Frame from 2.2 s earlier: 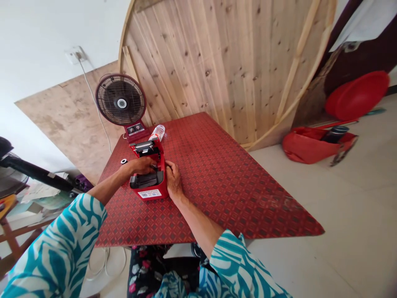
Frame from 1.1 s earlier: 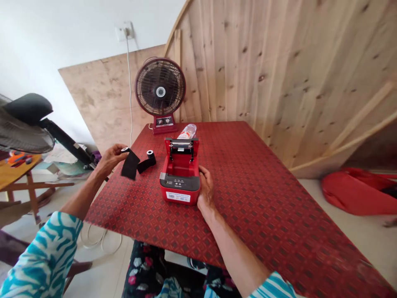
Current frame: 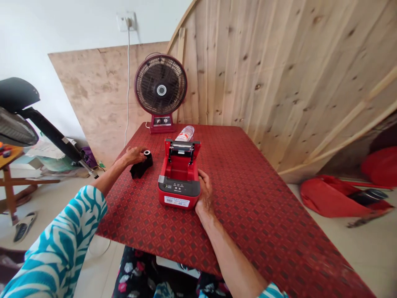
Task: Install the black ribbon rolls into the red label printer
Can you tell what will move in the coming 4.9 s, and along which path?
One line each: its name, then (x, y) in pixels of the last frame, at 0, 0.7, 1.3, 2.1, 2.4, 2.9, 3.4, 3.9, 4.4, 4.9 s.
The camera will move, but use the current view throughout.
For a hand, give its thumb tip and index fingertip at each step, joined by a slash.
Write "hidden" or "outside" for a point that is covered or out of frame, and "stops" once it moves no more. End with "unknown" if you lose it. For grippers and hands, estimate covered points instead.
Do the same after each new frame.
black ribbon roll with white core: (148, 158) (145, 164) (183, 170) (176, 174) (179, 177) (179, 176) (179, 176) (179, 176) hidden hidden
left hand: (145, 158)/(149, 153) (148, 158)/(152, 156) (187, 175)/(192, 168) (186, 171)/(189, 167) (178, 196)/(179, 178) (181, 182)/(181, 182) (177, 194)/(182, 194) (175, 200)/(182, 201) (175, 199)/(182, 201) (163, 164)/(164, 159)
right hand: (200, 176)/(196, 171) (200, 176)/(196, 170) (200, 176)/(195, 168) (199, 176)/(195, 169) (200, 176)/(195, 169) (200, 177)/(195, 169) (199, 177)/(196, 170) (202, 172)/(200, 166) (203, 157)/(194, 162) (198, 169)/(198, 164)

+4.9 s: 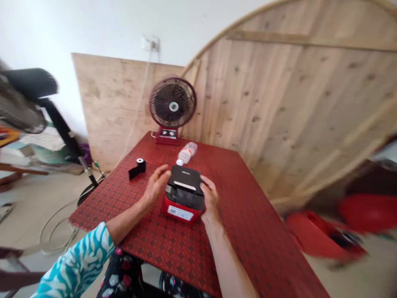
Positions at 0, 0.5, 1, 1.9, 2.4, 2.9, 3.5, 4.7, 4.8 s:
left hand: (171, 172)/(170, 167) (172, 175)/(171, 167) (173, 176)/(172, 165) (175, 176)/(174, 163) (162, 169)/(169, 166) (168, 183)/(169, 171) (168, 183)/(168, 171) (167, 185)/(170, 177) (166, 183)/(169, 178)

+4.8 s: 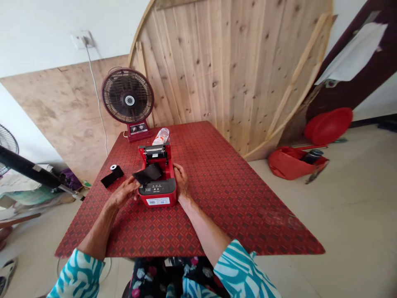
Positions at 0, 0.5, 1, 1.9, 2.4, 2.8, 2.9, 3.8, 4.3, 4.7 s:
black ribbon roll with white core: (154, 171) (154, 171) (157, 173) (158, 171) (133, 159) (118, 163) (122, 159) (134, 156) (130, 158) (130, 158)
left hand: (140, 183)/(145, 176) (156, 166)/(160, 163) (161, 166)/(162, 168) (161, 169)/(160, 173) (131, 164)/(134, 151) (117, 161)/(121, 162) (121, 160)/(123, 162) (132, 157)/(128, 155) (115, 160)/(114, 160) (112, 173)/(119, 164)

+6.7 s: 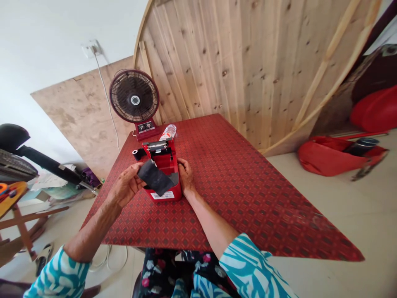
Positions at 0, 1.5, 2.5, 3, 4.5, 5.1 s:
black ribbon roll with white core: (148, 171) (147, 172) (157, 170) (161, 177) (153, 174) (153, 174)
left hand: (138, 167)/(142, 166) (144, 174)/(140, 165) (158, 170)/(160, 164) (155, 174)/(156, 173) (154, 199)/(159, 198) (143, 190)/(146, 181)
right hand: (180, 164)/(176, 160) (180, 165)/(176, 161) (180, 165)/(176, 160) (179, 165)/(176, 161) (177, 147)/(174, 146) (173, 166)/(175, 160)

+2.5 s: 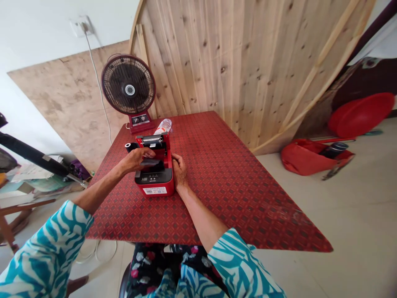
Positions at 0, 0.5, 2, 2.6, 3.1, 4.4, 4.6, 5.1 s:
black ribbon roll with white core: (151, 164) (154, 172) (146, 168) stops
left hand: (152, 164)/(154, 159) (149, 168)/(149, 168) (147, 194)/(152, 193) (136, 184)/(139, 175) (144, 168)/(144, 155) (141, 175)/(143, 158) (142, 175)/(143, 158) (139, 170)/(139, 159)
right hand: (174, 160)/(171, 155) (174, 160)/(171, 156) (172, 141)/(170, 140) (168, 161)/(170, 155) (168, 161)/(170, 152) (179, 160)/(179, 156) (179, 161)/(177, 157) (176, 162)/(174, 159)

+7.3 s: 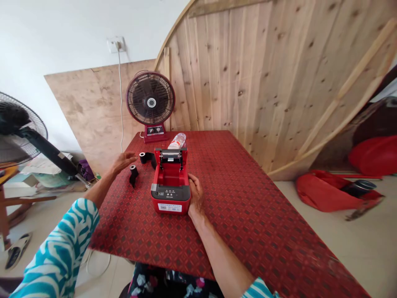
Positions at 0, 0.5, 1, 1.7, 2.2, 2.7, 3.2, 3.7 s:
black ribbon roll with white core: (143, 158) (140, 154) (142, 186) (151, 180) (164, 174) (168, 176) (169, 177) (173, 182)
left hand: (137, 159)/(136, 156) (140, 154)/(139, 154) (136, 188)/(141, 180) (152, 185)/(146, 187) (170, 180)/(168, 167) (169, 182)/(171, 172) (170, 177)/(169, 171) (168, 190)/(168, 190)

